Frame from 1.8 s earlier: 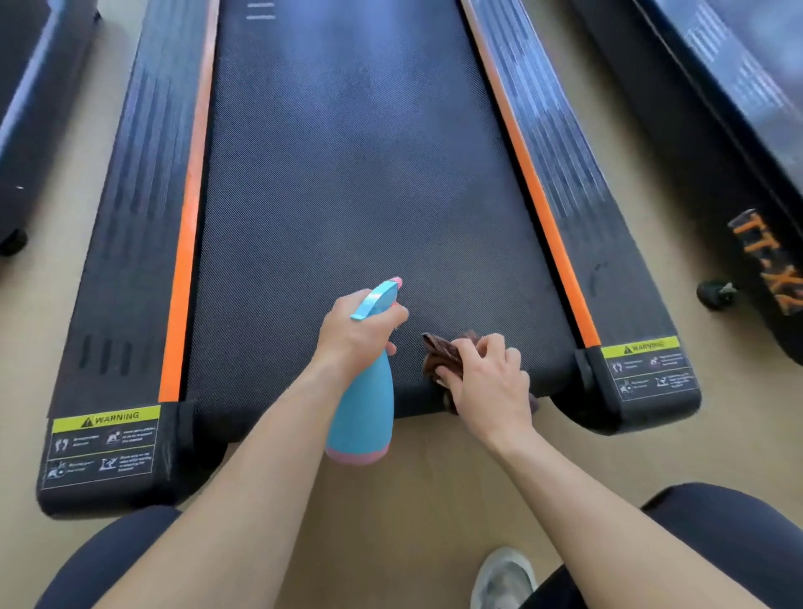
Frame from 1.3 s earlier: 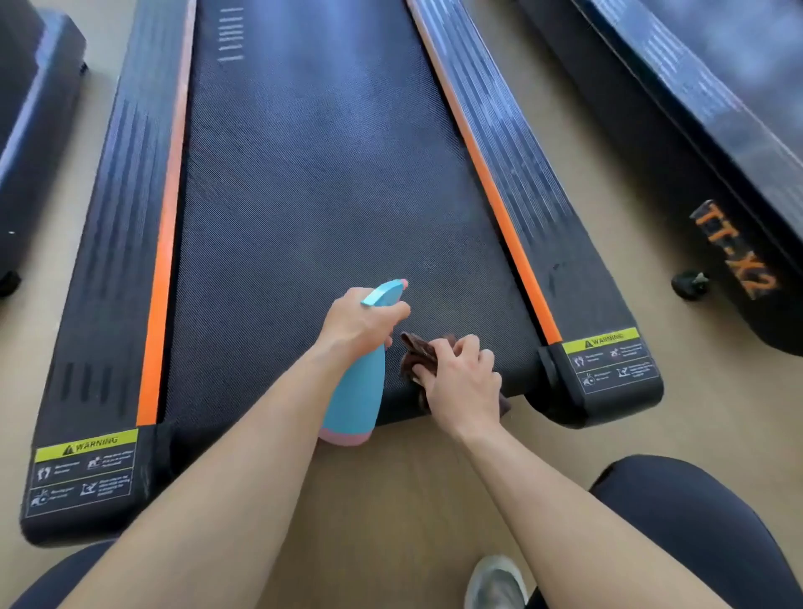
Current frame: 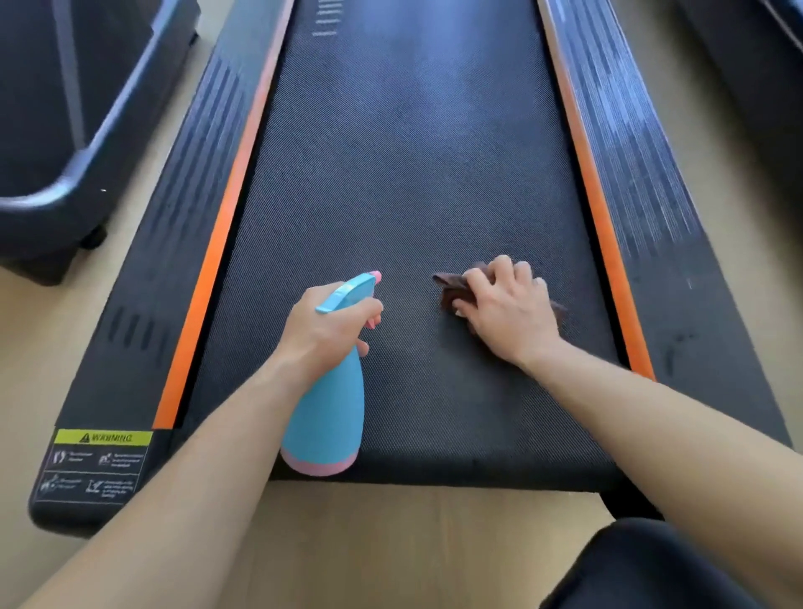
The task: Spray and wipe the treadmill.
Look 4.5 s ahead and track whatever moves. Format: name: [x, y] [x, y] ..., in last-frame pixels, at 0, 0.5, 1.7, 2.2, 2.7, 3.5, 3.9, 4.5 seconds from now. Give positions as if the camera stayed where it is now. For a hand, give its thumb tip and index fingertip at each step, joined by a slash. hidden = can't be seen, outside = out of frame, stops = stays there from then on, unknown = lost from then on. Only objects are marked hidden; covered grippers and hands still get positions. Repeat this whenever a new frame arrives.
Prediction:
blue and pink spray bottle: [334, 383] [311, 392] [274, 445] [248, 411] [203, 408] [208, 431] [219, 448] [360, 480]
brown rag: [483, 295] [452, 309] [406, 401] [398, 246] [368, 245] [331, 389] [345, 359] [511, 448]
left hand: [374, 304]/[379, 308] [361, 314]/[363, 322] [309, 357]/[308, 362] [282, 324]/[285, 339] [236, 323]/[243, 338] [233, 340]/[248, 342] [250, 355]/[263, 363] [433, 414]/[421, 421]
right hand: [460, 303]/[483, 284] [427, 317]/[449, 297] [378, 408]/[402, 391] [368, 246]/[394, 230] [335, 251]/[360, 232] [300, 419]/[320, 386] [312, 376]/[335, 348] [476, 440]/[507, 426]

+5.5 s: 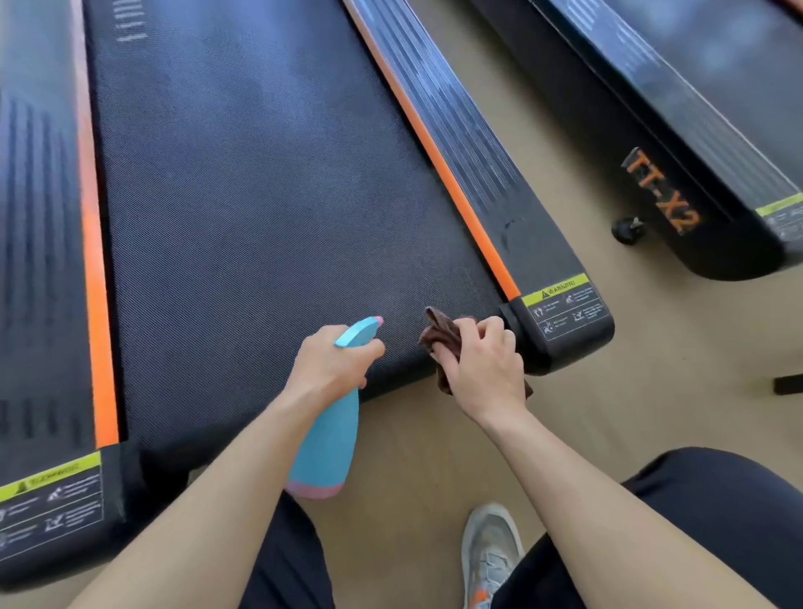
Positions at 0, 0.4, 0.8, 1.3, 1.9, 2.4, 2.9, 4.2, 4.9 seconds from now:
blue and pink spray bottle: [334, 414] [308, 411] [297, 382] [278, 388] [276, 405] [319, 451] [295, 473] [227, 443] [210, 461]
brown rag: [462, 349] [446, 281] [419, 326] [392, 317] [374, 287] [440, 326] [390, 278] [301, 313] [280, 334]
left hand: [379, 346]/[372, 348] [337, 340]/[328, 351] [323, 312]/[322, 325] [302, 314]/[302, 327] [299, 328]/[297, 338] [334, 373]/[327, 386] [294, 394]/[288, 414] [222, 364]/[221, 366] [204, 377]/[204, 386]
right hand: [437, 342]/[458, 335] [420, 279]/[439, 264] [396, 339]/[411, 322] [367, 328]/[383, 308] [347, 297]/[366, 277] [413, 330]/[430, 312] [369, 276]/[385, 263] [279, 333]/[292, 305] [256, 356]/[268, 325]

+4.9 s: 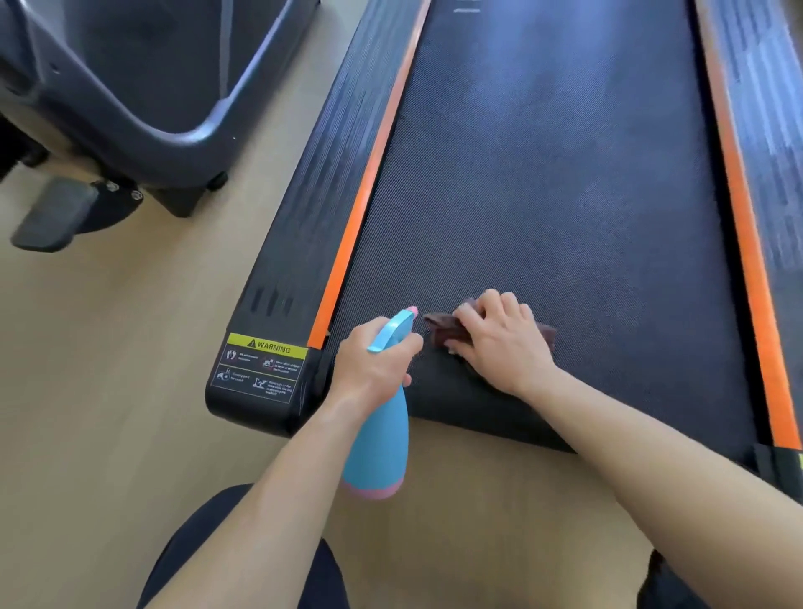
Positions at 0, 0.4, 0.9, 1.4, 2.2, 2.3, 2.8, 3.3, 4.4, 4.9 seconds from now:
blue and pink spray bottle: [383, 412] [390, 428] [394, 499] [350, 478] [335, 447] [333, 450] [338, 450] [318, 474] [296, 505] [301, 489]
brown rag: [479, 330] [487, 374] [524, 369] [476, 294] [442, 375] [441, 336] [424, 322] [451, 377] [372, 321] [385, 357]
left hand: [412, 338]/[405, 344] [418, 355]/[413, 357] [415, 415]/[404, 434] [366, 393]/[358, 413] [348, 363]/[347, 373] [347, 365]/[344, 373] [350, 365]/[347, 377] [326, 390]/[323, 407] [301, 415]/[300, 429] [309, 400]/[311, 404]
right hand: [450, 339]/[471, 316] [456, 395]/[475, 366] [492, 365]/[515, 347] [445, 288]/[469, 272] [415, 393]/[433, 363] [409, 341]/[431, 317] [391, 326]/[413, 305] [421, 384]/[438, 363] [347, 330]/[362, 311] [362, 366]/[378, 346]

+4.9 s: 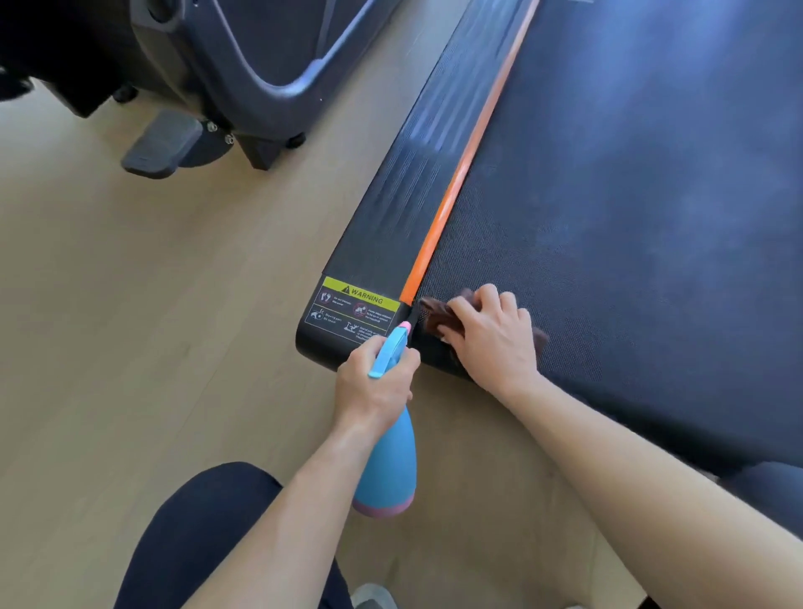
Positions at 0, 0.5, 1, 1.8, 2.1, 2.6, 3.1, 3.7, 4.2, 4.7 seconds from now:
blue and pink spray bottle: [390, 428] [505, 421] [667, 425] [611, 542] [624, 582] [646, 573] [597, 564] [531, 502] [511, 487] [505, 477]
brown rag: [472, 324] [639, 361] [800, 454] [764, 500] [730, 576] [741, 571] [748, 525] [723, 455] [697, 450] [650, 430]
left hand: [406, 348]/[406, 352] [550, 360]/[531, 372] [770, 382]/[730, 385] [679, 499]/[659, 498] [690, 541]/[665, 537] [713, 534]/[677, 532] [642, 512]/[621, 517] [600, 469]/[576, 462] [577, 452]/[554, 439] [574, 444]/[544, 418]
right hand: [448, 329]/[466, 312] [615, 344]/[638, 343] [778, 432]/outside [762, 485]/[772, 477] [729, 555]/[736, 551] [743, 554]/[745, 545] [749, 519]/[761, 505] [685, 449]/[713, 433] [657, 448]/[680, 426] [618, 434]/[631, 413]

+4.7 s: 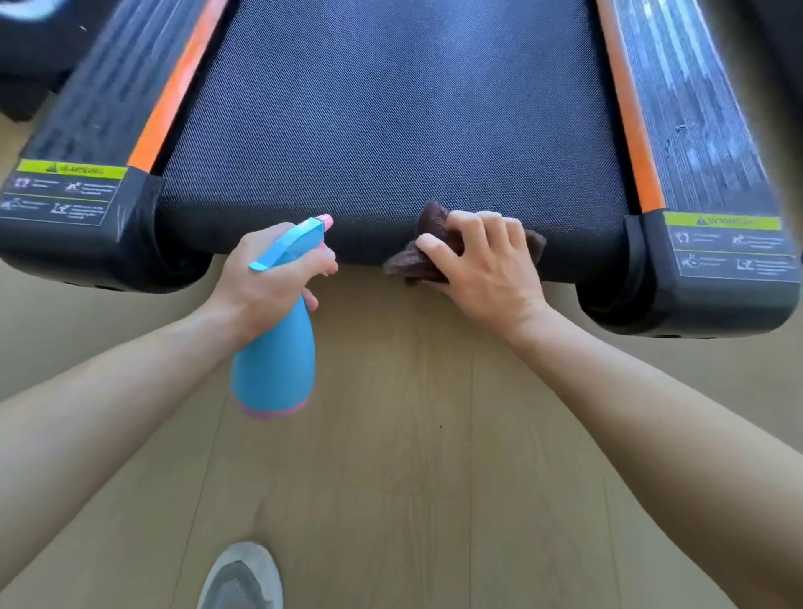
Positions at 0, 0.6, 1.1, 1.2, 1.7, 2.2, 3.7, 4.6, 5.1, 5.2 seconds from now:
blue and pink spray bottle: [281, 325] [259, 338] [336, 379] [338, 391] [296, 409] [222, 402] [180, 364] [99, 399] [119, 367] [119, 370]
brown rag: [454, 247] [423, 249] [503, 325] [492, 341] [475, 335] [372, 236] [407, 247] [245, 235] [234, 232] [273, 237]
left hand: [338, 255]/[326, 256] [312, 262]/[308, 256] [382, 311]/[371, 320] [385, 322]/[375, 330] [334, 327]/[312, 351] [248, 315]/[239, 330] [200, 282]/[202, 290] [98, 304]/[119, 306] [122, 275]/[141, 277] [119, 276]/[140, 277]
right hand: [430, 266]/[430, 233] [413, 256]/[394, 241] [481, 337]/[491, 300] [464, 342]/[481, 314] [448, 341]/[462, 310] [343, 243]/[339, 221] [387, 257]/[378, 241] [234, 236]/[230, 234] [219, 229]/[215, 227] [257, 242]/[250, 236]

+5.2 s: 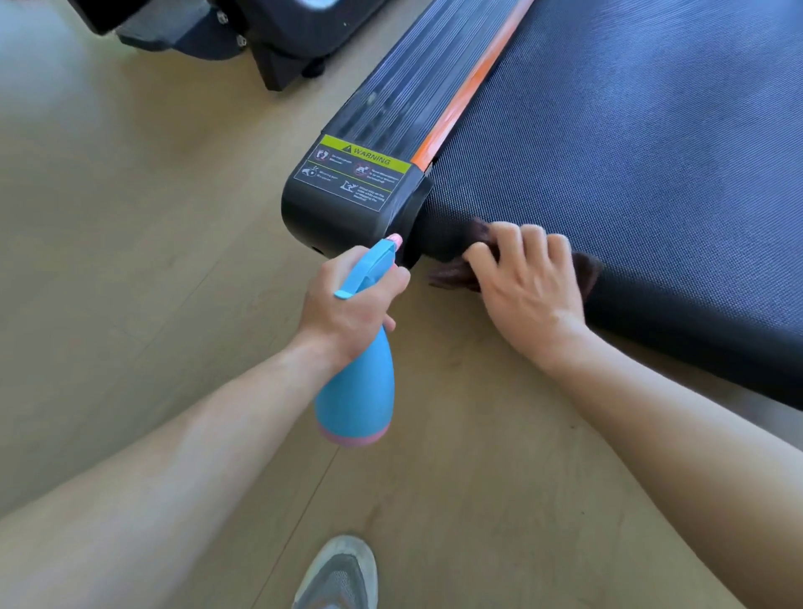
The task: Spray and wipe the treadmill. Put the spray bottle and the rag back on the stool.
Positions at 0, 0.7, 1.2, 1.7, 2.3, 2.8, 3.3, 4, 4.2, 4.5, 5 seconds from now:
blue and pink spray bottle: [360, 348] [347, 376] [341, 376] [342, 363] [349, 361] [344, 351] [381, 338] hidden hidden hidden hidden
brown rag: [514, 264] [520, 266] [476, 252] [487, 258] [531, 272] [522, 255] [539, 264] hidden hidden hidden hidden
left hand: [402, 266]/[395, 267] [392, 287]/[383, 290] [383, 291]/[383, 293] [385, 280]/[382, 283] [394, 279]/[389, 276] [392, 272]/[387, 277] [437, 271]/[424, 283] unknown
right hand: [495, 263]/[491, 256] [499, 263]/[496, 258] [456, 246]/[451, 239] [471, 253]/[463, 250] [512, 269]/[504, 262] [495, 265]/[503, 240] [517, 275]/[521, 254] unknown

